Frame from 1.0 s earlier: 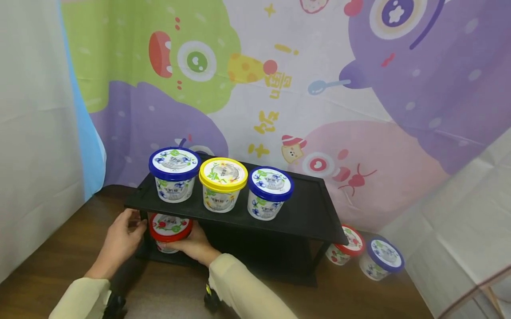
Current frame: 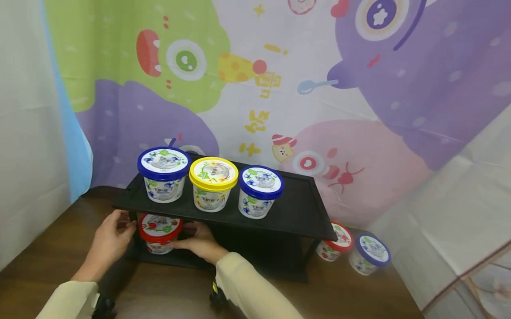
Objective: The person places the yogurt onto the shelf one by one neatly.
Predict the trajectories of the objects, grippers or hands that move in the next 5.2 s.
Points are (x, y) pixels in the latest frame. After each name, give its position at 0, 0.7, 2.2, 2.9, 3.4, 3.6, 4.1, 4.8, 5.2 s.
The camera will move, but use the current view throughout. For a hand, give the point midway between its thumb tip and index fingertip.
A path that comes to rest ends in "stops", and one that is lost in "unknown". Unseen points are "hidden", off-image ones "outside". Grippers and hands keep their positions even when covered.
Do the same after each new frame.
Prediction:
right hand: (178, 228) (209, 224) (258, 237) (281, 244) (311, 248) (322, 250) (335, 251) (339, 249) (337, 246)

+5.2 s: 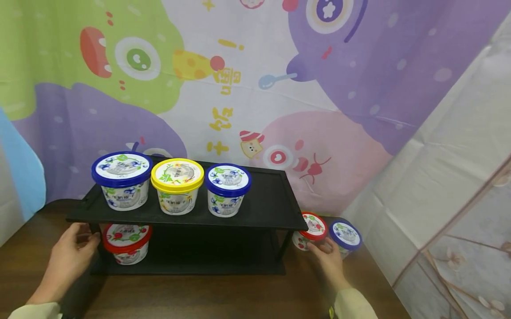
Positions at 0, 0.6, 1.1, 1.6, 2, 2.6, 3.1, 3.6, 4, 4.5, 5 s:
red-lidded yogurt cup: (311, 230) (311, 230) (310, 230) (311, 230) (311, 230) (313, 234) (313, 240) (313, 248) (312, 251) (310, 257) (306, 260)
right hand: (313, 236) (309, 231) (303, 228) (304, 226) (303, 225) (304, 228) (308, 233) (308, 242) (308, 245) (305, 249) (302, 254)

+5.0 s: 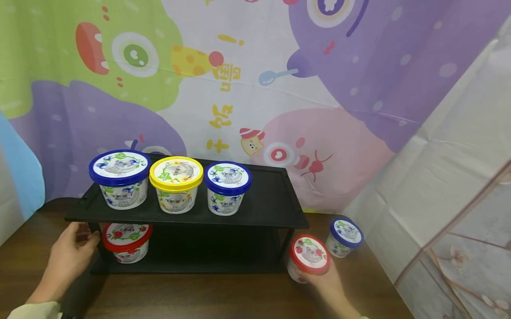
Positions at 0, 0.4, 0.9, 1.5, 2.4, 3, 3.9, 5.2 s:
red-lidded yogurt cup: (307, 259) (304, 260) (295, 262) (283, 259) (272, 257) (268, 256) (263, 254) (257, 253)
right hand: (303, 252) (299, 255) (291, 257) (280, 254) (270, 254) (265, 252) (261, 249) (254, 248)

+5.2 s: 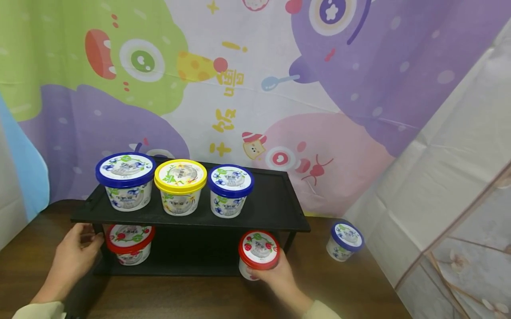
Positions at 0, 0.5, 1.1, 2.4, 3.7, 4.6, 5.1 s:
red-lidded yogurt cup: (259, 255) (254, 254) (250, 254) (244, 254) (233, 251) (226, 250) (221, 249)
right hand: (256, 250) (251, 249) (248, 249) (241, 249) (231, 245) (224, 244) (220, 243)

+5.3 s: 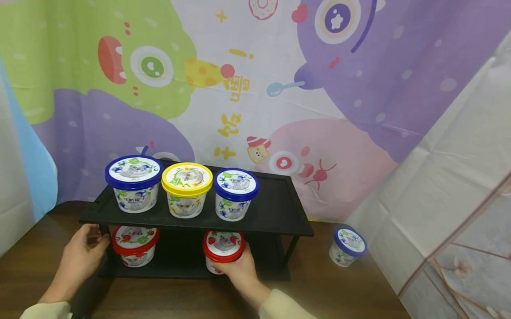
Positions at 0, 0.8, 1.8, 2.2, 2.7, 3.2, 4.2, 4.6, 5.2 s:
red-lidded yogurt cup: (224, 251) (216, 249) (204, 248) (200, 247) (195, 246) (192, 247) (185, 246) (183, 245) (181, 243)
right hand: (223, 244) (215, 243) (204, 239) (201, 238) (196, 237) (193, 239) (187, 238) (184, 236) (182, 235)

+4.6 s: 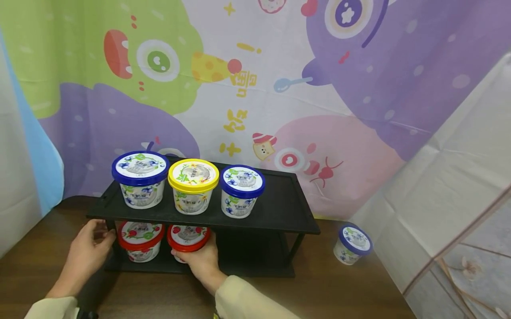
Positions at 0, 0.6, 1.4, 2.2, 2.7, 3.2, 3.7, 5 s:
right hand: (189, 232) (187, 232) (187, 234) (191, 236) (190, 234) (189, 236) (190, 237) (225, 235)

